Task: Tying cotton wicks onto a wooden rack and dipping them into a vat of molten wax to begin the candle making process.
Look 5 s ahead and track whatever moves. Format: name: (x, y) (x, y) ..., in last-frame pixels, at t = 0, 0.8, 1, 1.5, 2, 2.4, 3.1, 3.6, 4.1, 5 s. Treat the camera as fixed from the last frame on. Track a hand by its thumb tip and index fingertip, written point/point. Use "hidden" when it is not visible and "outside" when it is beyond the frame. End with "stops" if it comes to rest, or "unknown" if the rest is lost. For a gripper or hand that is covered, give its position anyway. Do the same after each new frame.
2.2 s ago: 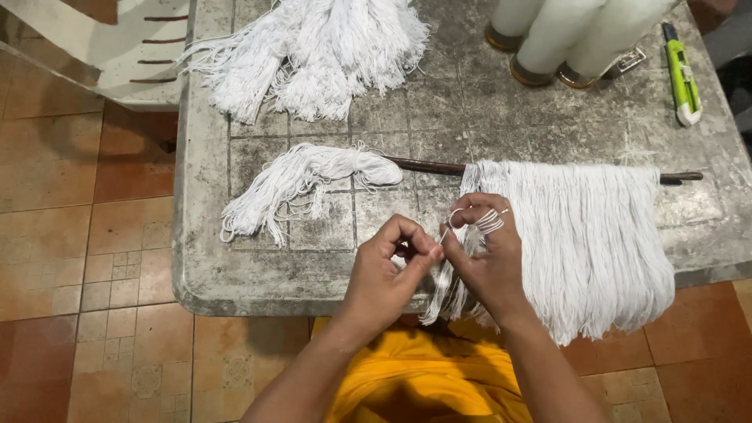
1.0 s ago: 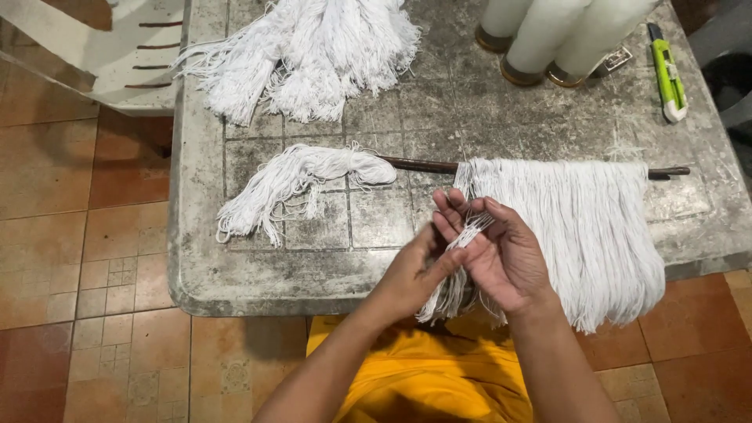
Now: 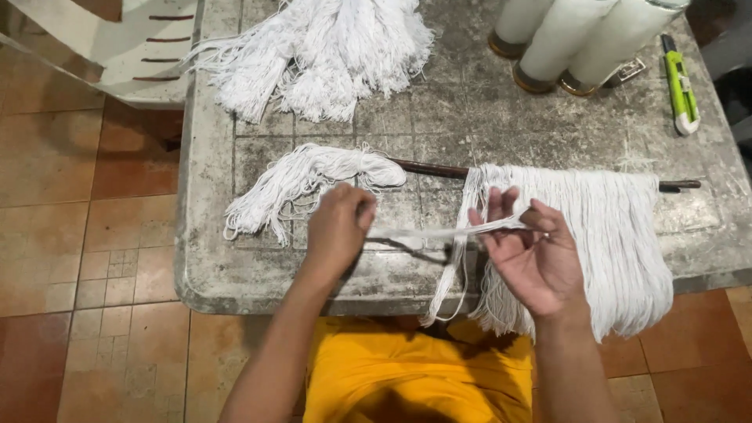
small bunch of white wick strands: (447, 233) (410, 210) (406, 211) (406, 212) (408, 211) (396, 205) (510, 270) (572, 231) (515, 231) (430, 230)
left hand: (372, 215)/(372, 211) (375, 185)/(370, 180) (377, 182)/(371, 179) (370, 178)/(366, 178) (368, 177)/(365, 177) (378, 185)/(373, 182) (406, 190)/(420, 177) (369, 230)/(382, 216) (339, 232)/(340, 225) (419, 241)/(414, 227)
right hand: (533, 205)/(548, 231) (393, 176)/(387, 169) (393, 178)/(386, 172) (381, 175)/(379, 174) (383, 180)/(391, 180) (369, 170)/(373, 176) (477, 272)/(490, 285) (558, 201)/(574, 214) (537, 195)/(543, 224) (423, 224)/(416, 220)

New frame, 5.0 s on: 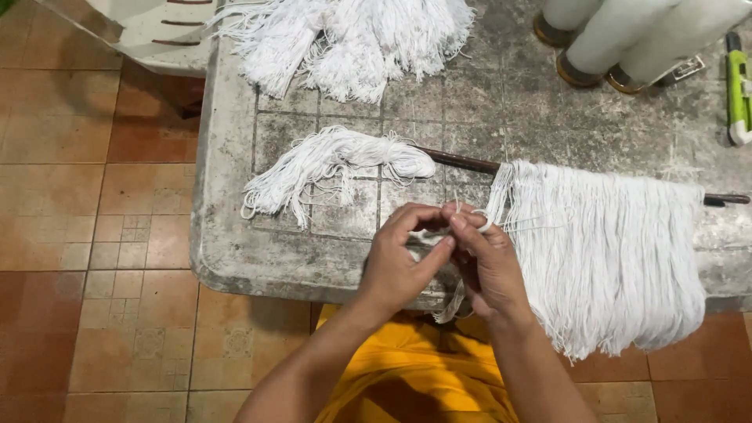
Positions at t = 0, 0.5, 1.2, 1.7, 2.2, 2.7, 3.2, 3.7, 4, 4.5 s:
small bunch of white wick strands: (461, 229) (468, 233) (462, 233) (470, 241) (622, 222) (599, 226) (505, 218) (499, 247) (501, 233) (500, 235)
left hand: (448, 240)/(445, 225) (463, 243)/(458, 243) (445, 244)/(447, 249) (434, 241)/(436, 232) (378, 222)/(387, 198) (387, 203)/(387, 201) (442, 242)/(443, 250) (487, 246)/(486, 239) (501, 287)/(507, 287) (488, 225)/(485, 226)
right hand: (454, 222)/(446, 217) (465, 219)/(456, 212) (462, 217)/(452, 212) (503, 204)/(483, 204) (641, 193)/(655, 197) (561, 212)/(570, 197) (469, 227)/(475, 214) (492, 253)/(498, 240) (495, 225)/(500, 225) (493, 233)/(498, 232)

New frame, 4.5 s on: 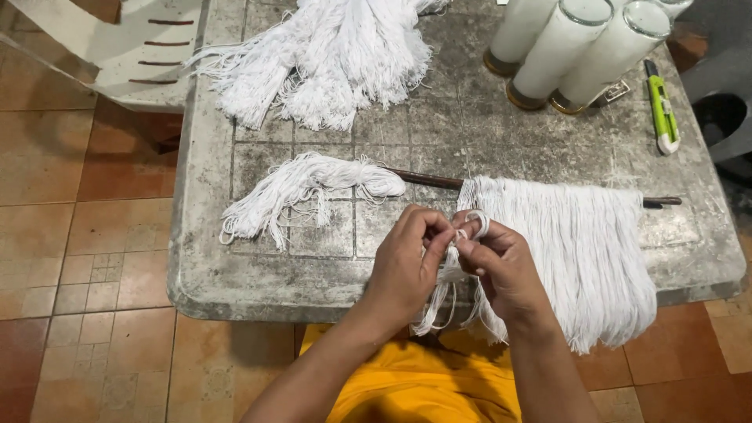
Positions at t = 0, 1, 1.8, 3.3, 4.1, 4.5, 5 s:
small bunch of white wick strands: (461, 239) (443, 268) (458, 244) (447, 251) (458, 238) (409, 233) (401, 244)
folded skein of white cotton wicks: (302, 183) (302, 183) (302, 183) (302, 183) (302, 183) (302, 183) (283, 183)
left hand: (448, 230)/(446, 232) (415, 217)/(418, 221) (436, 264)/(431, 271) (446, 247)/(448, 249) (412, 252)/(418, 280) (429, 228)/(423, 218) (334, 207)/(328, 198)
right hand: (454, 238)/(460, 237) (453, 240)/(448, 239) (444, 235)/(449, 233) (478, 225)/(481, 252) (502, 224)/(498, 231) (442, 219)/(442, 224) (442, 217)/(443, 224)

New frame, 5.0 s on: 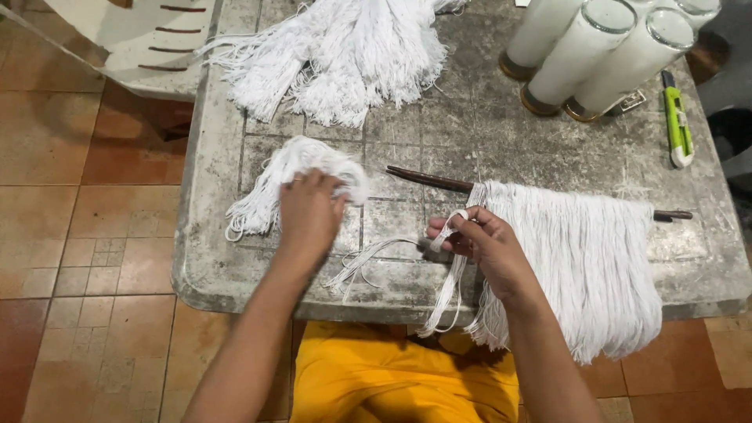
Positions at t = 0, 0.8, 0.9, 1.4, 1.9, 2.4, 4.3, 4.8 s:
small bunch of white wick strands: (411, 243) (391, 230) (385, 222) (392, 220) (405, 218) (405, 239) hidden hidden
dark wooden stick loaded with cotton wicks: (562, 230) (562, 230) (563, 229) (569, 231) (573, 229) (579, 217) hidden hidden
left hand: (344, 202)/(338, 193) (399, 208)/(394, 204) (380, 196)/(375, 193) (375, 165)/(370, 166) (402, 173)/(398, 170) (472, 202)/(477, 188) unknown
right hand: (454, 218)/(455, 225) (452, 198)/(441, 199) (466, 190)/(468, 180) (469, 191)/(474, 186) (470, 188)/(474, 182) (529, 202)/(525, 178) outside unknown

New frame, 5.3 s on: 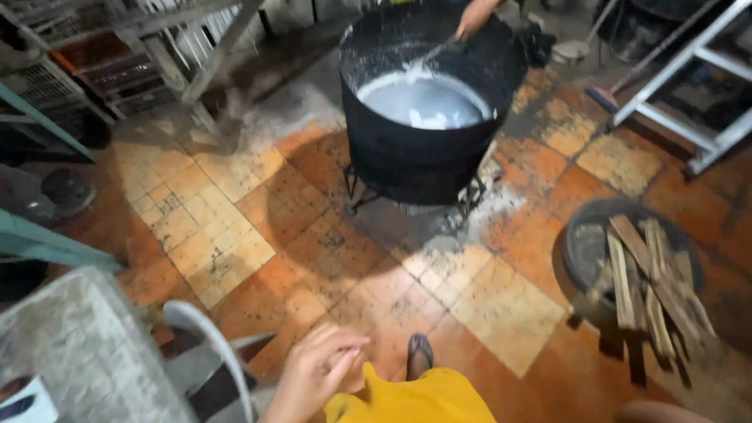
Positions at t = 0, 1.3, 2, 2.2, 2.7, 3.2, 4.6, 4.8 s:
left hand: (353, 350)/(365, 345) (181, 27)/(188, 30) outside outside outside outside outside outside
right hand: (666, 203)/(641, 174) (256, 61)/(268, 56) outside outside outside outside outside outside

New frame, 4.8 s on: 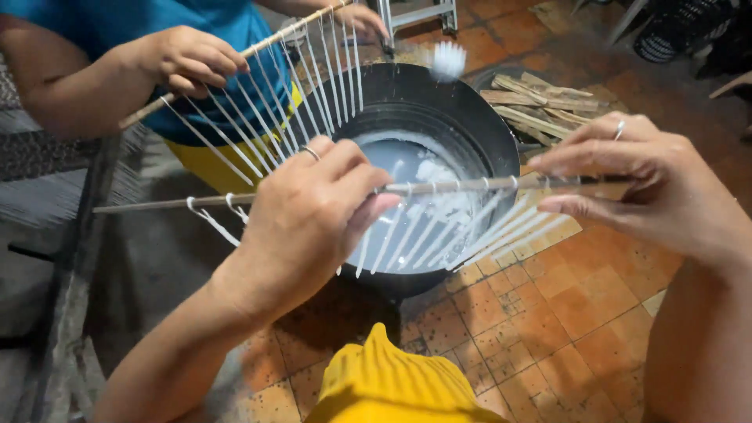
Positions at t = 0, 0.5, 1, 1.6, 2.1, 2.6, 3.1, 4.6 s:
thin wooden dipping rod with spaced wicks: (376, 190) (394, 122) (428, 137) (420, 167) (421, 189) (421, 199) (414, 198) (427, 156)
left hand: (399, 197)/(381, 187) (434, 96)/(416, 94) (438, 125)/(428, 123) (429, 152)/(426, 141) (431, 173)/(425, 173) (438, 174)/(433, 175) (430, 171)/(425, 174) (442, 141)/(434, 138)
right hand: (551, 214)/(535, 170) (541, 76)/(537, 56) (482, 108)/(474, 92) (458, 139)/(454, 133) (521, 132)/(532, 125) (505, 136)/(510, 140) (506, 152)/(506, 153) (469, 215)/(489, 219)

